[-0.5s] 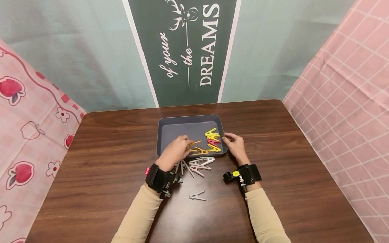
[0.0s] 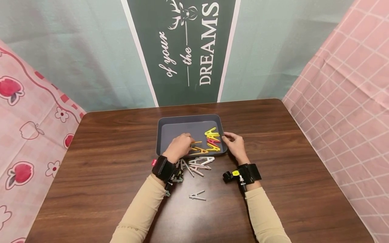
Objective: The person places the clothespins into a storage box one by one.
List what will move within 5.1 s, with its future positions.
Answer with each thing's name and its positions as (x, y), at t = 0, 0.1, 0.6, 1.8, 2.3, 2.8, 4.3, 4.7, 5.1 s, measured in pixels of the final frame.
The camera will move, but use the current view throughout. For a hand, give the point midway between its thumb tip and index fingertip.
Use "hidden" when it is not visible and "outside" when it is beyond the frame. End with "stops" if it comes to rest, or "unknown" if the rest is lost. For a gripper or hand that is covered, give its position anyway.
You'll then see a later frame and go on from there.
small gray clothespin: (197, 196) (197, 196) (197, 196) (197, 196) (197, 196) (197, 196) (201, 194) (201, 192) (201, 188)
left hand: (196, 146) (196, 146) (198, 148) (197, 147) (200, 154) (206, 176) (202, 196) (203, 193) (204, 189)

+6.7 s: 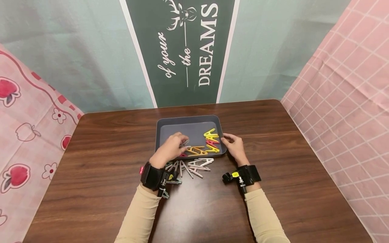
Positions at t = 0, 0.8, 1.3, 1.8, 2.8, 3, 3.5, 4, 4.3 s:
left hand: (191, 145) (190, 144) (189, 145) (188, 146) (188, 144) (186, 145) (173, 147) (181, 154) (188, 161)

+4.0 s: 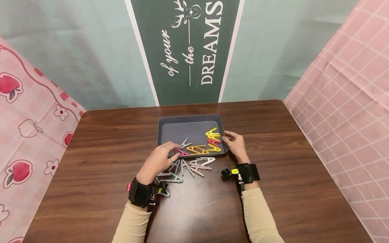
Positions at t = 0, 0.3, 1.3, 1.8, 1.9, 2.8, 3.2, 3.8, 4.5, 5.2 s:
large gray clothespin: (186, 167) (186, 167) (189, 171) (190, 172) (189, 172) (188, 165) (184, 156) (172, 142) stops
left hand: (183, 153) (190, 160) (188, 169) (188, 171) (189, 172) (193, 168) (188, 159) (174, 145) (171, 143) (169, 145)

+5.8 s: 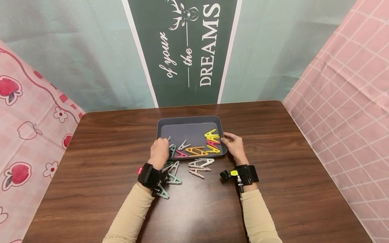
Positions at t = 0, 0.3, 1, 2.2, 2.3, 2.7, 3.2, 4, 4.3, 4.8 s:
mint green clothespin: (162, 193) (162, 193) (162, 193) (162, 193) (162, 193) (162, 193) (162, 193) (164, 192) (165, 189) (168, 176)
left hand: (168, 147) (168, 147) (173, 147) (163, 181) (163, 184) (163, 188) (160, 192) (160, 195) (162, 193) (166, 180)

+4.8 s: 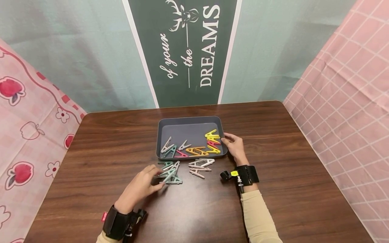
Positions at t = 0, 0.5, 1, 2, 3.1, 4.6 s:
mint green clothespin: (168, 175) (168, 156) (167, 147) (169, 138) stops
left hand: (166, 180) (167, 164) (167, 153) (170, 142) stops

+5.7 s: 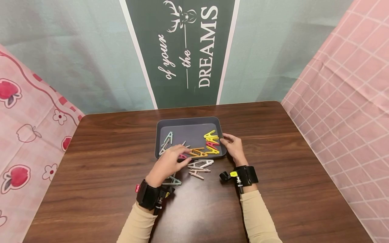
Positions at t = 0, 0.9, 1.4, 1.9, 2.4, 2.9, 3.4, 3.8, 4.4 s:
pale pink clothespin: (196, 174) (198, 174) (198, 175) (198, 175) (198, 171) (193, 161) (186, 146) (181, 139) (181, 136)
left hand: (194, 157) (202, 177) (200, 178) (200, 178) (201, 175) (197, 164) (190, 150) (185, 143) (184, 140)

